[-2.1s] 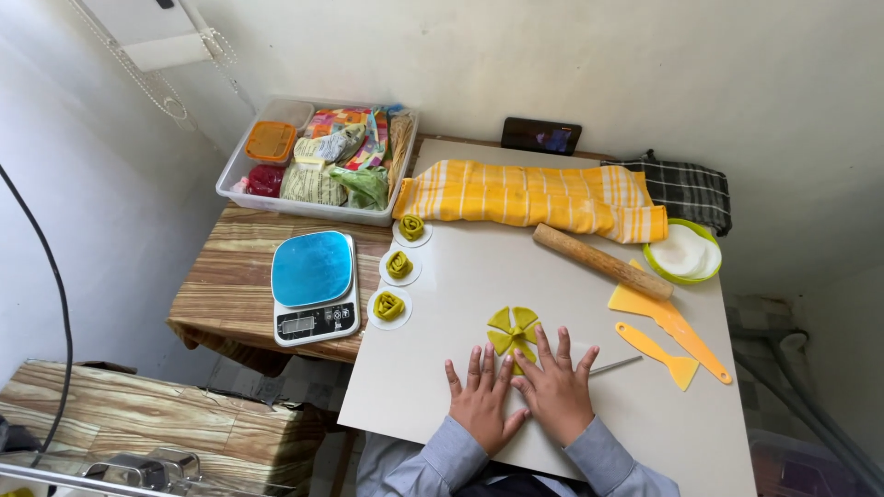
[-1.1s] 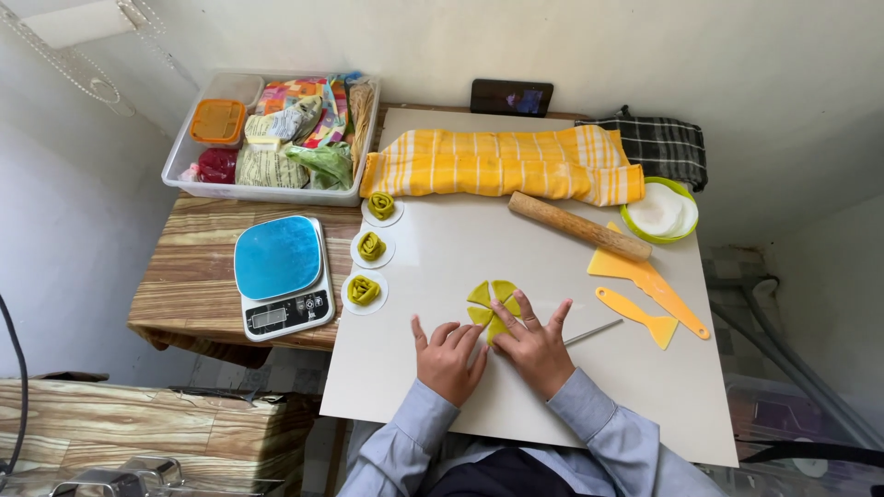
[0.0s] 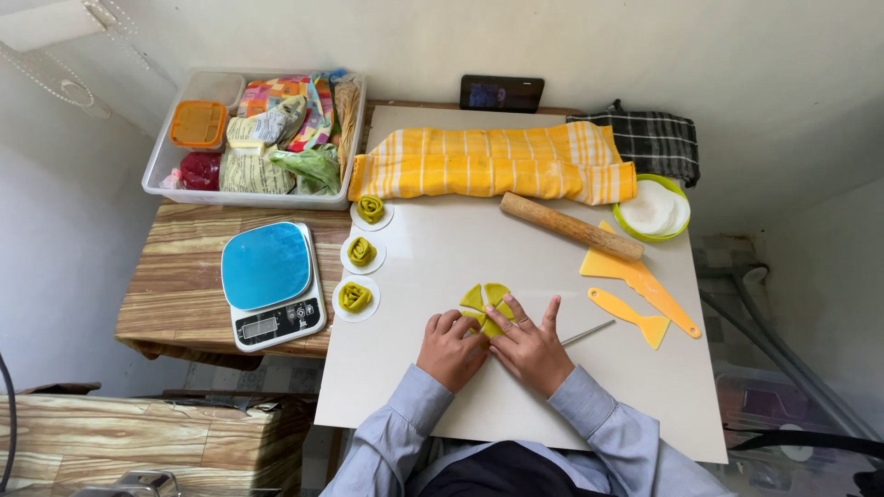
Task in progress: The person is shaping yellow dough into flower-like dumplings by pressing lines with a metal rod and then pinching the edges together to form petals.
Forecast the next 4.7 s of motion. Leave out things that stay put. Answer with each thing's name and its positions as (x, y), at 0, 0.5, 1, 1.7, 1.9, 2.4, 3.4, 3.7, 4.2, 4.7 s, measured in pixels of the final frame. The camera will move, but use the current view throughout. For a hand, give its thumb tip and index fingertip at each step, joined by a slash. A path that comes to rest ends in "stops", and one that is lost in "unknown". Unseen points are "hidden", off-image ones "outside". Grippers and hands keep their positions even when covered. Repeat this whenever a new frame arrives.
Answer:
left hand: (487, 346)/(481, 343) (492, 342)/(487, 335) (497, 334)/(485, 325) (474, 318)/(474, 311) (473, 312)/(474, 306) (474, 316)/(474, 308) (473, 309)/(473, 301) (472, 306)/(472, 301) (474, 304)/(471, 298) (464, 302)/(465, 288)
right hand: (488, 346)/(491, 342) (495, 341)/(501, 341) (504, 328)/(506, 325) (501, 323)/(502, 321) (501, 321)/(502, 318) (501, 321)/(502, 319) (503, 313)/(507, 305) (503, 314)/(510, 304) (504, 309)/(510, 305) (520, 300)/(520, 299)

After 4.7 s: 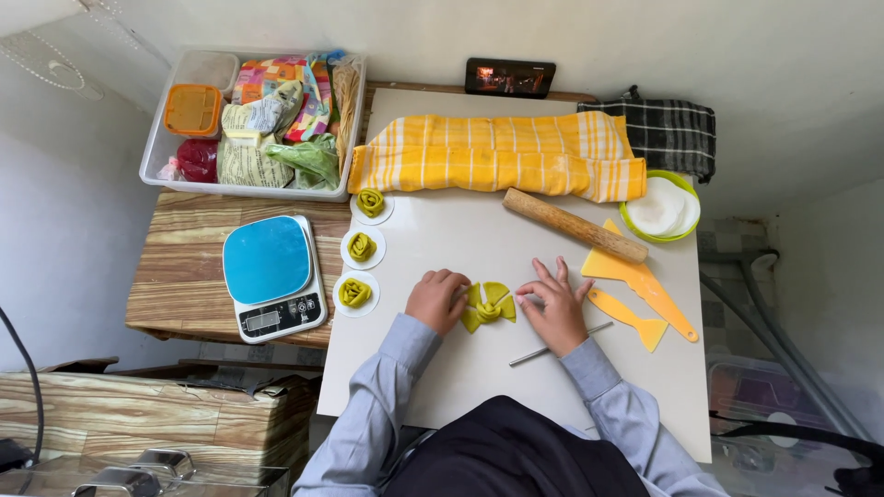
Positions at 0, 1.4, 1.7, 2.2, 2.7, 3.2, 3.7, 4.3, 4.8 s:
left hand: (463, 301)/(465, 287) (482, 291)/(480, 287) (480, 285)/(480, 274) (470, 289)/(474, 277) (470, 290)/(473, 277) (470, 292)/(473, 280) (469, 293)/(472, 282) (469, 297)/(473, 286) (460, 298)/(467, 284)
right hand: (520, 300)/(519, 299) (494, 288)/(499, 287) (496, 289)/(498, 279) (517, 308)/(522, 293) (505, 299)/(511, 301) (503, 308)/(501, 297) (519, 315)/(515, 304) (527, 327)/(517, 309) (553, 365)/(556, 359)

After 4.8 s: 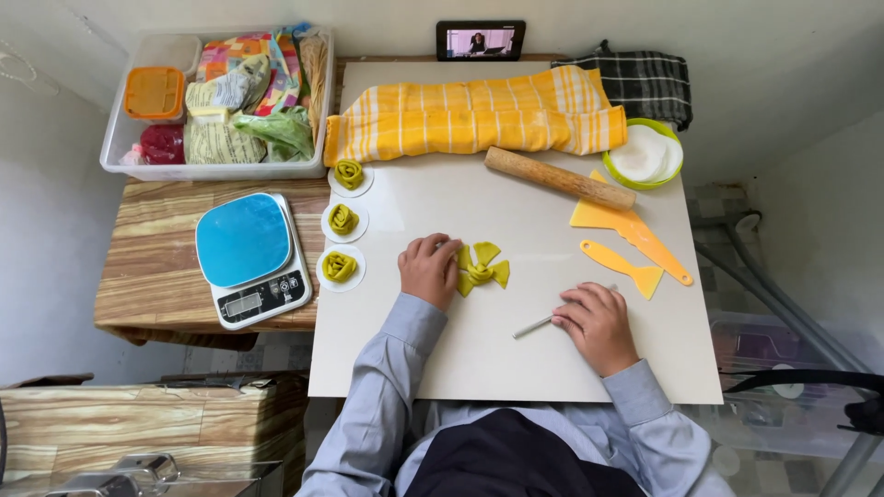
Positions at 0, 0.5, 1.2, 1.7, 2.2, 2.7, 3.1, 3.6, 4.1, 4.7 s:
thin metal rod: (565, 312) (530, 255) (535, 250) (534, 256) (530, 252) (527, 245) (528, 246) (532, 256) (533, 281) (533, 278)
left hand: (451, 260)/(457, 245) (473, 239)/(469, 239) (480, 253)/(475, 251) (480, 255)/(474, 254) (478, 246)/(472, 246) (471, 237)/(467, 239) (467, 234)/(463, 237) stops
right hand: (553, 319)/(556, 314) (518, 254)/(528, 252) (506, 252)/(509, 252) (501, 255)/(509, 257) (500, 245)/(513, 238) (491, 242)/(519, 209) (489, 243)/(526, 201) (503, 254)/(510, 221) (492, 281)/(493, 254) (509, 271)/(510, 259)

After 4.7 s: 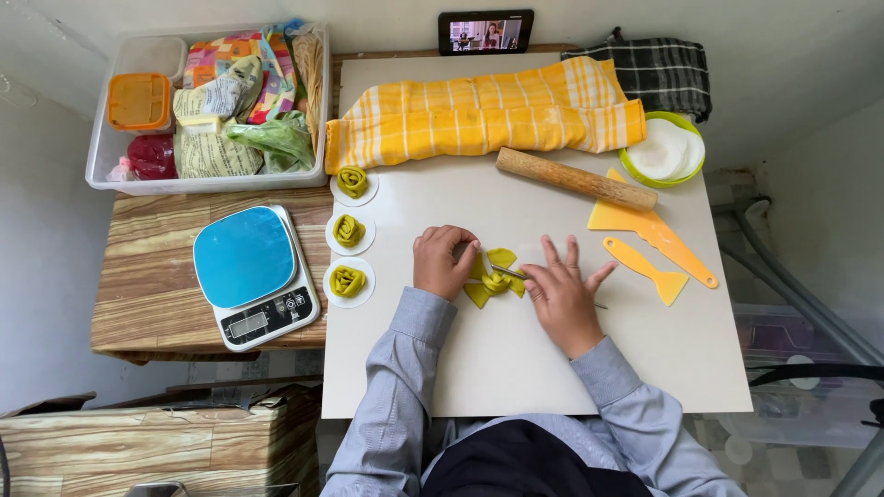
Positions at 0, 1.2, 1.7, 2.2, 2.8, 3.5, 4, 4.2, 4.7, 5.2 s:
thin metal rod: (548, 287) (536, 252) (541, 257) (538, 247) (532, 231) (534, 232) (541, 239) (535, 233) (545, 242) (537, 252)
right hand: (524, 281)/(523, 267) (494, 243)/(519, 200) (506, 250)/(530, 212) (489, 288)/(496, 248) (486, 272)/(500, 228) (488, 281)/(497, 236) (494, 298)/(506, 249) (485, 288)/(498, 239) (521, 258)/(521, 253) (516, 257)/(519, 254)

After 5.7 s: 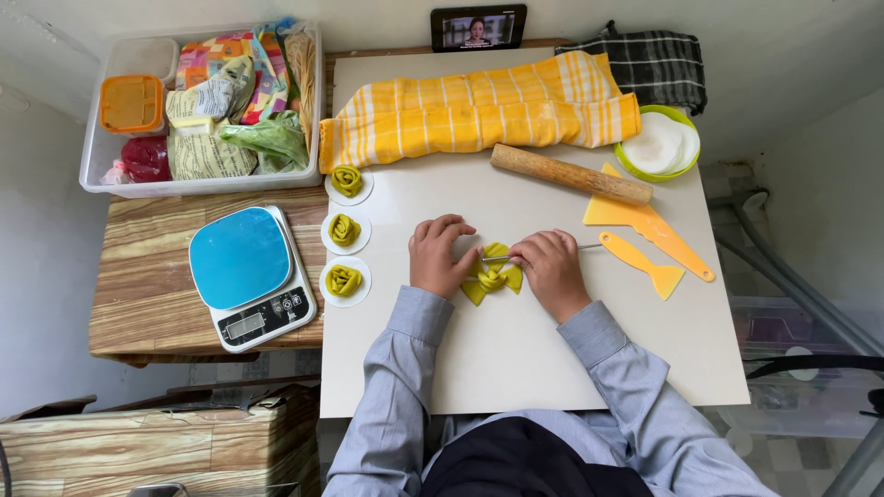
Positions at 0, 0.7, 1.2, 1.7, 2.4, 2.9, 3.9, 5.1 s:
left hand: (478, 245)/(471, 232) (482, 250)/(476, 244) (482, 258)/(478, 253) (479, 248)/(476, 249) (480, 253)/(477, 252) (479, 236)/(469, 242) (481, 250)/(479, 249) (483, 263)/(480, 260)
right hand: (511, 258)/(512, 254) (503, 252)/(507, 251) (506, 253)/(512, 253) (503, 242)/(520, 246) (502, 246)/(519, 248) (501, 234)/(521, 239) (504, 248)/(523, 246) (510, 254)/(514, 258)

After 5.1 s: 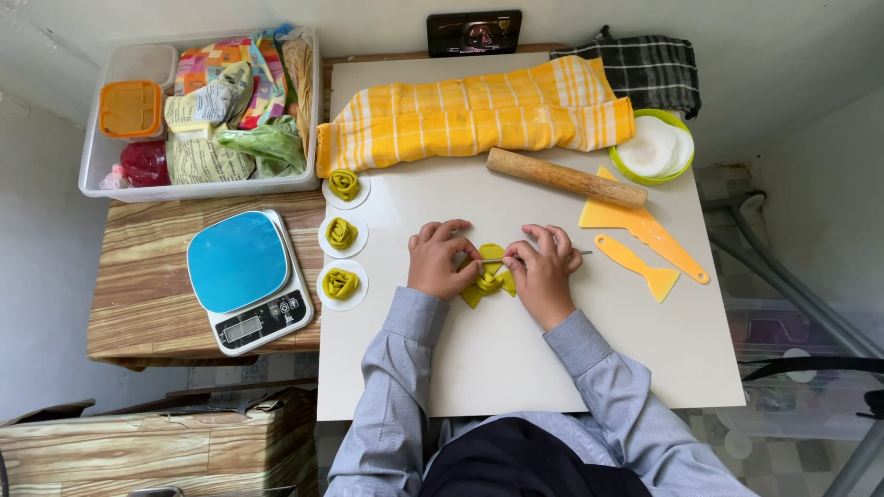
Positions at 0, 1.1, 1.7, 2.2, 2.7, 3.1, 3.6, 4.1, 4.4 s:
thin metal rod: (535, 257) (535, 256) (535, 256) (536, 254) (536, 247) (536, 242) stops
left hand: (478, 265)/(476, 262) (479, 265)/(475, 263) (480, 262)/(474, 261) (478, 255)/(473, 255) (477, 251)/(472, 251) (478, 246)/(470, 248) (478, 251)/(472, 251) (475, 242)/(468, 246) (474, 241)/(467, 245)
right hand: (506, 256)/(510, 260) (502, 257)/(514, 261) (501, 256)/(513, 258) (499, 251)/(515, 251) (492, 247)/(509, 235) (490, 235)/(510, 224) (494, 235)/(510, 225) (490, 234)/(510, 220) (496, 224)/(513, 220)

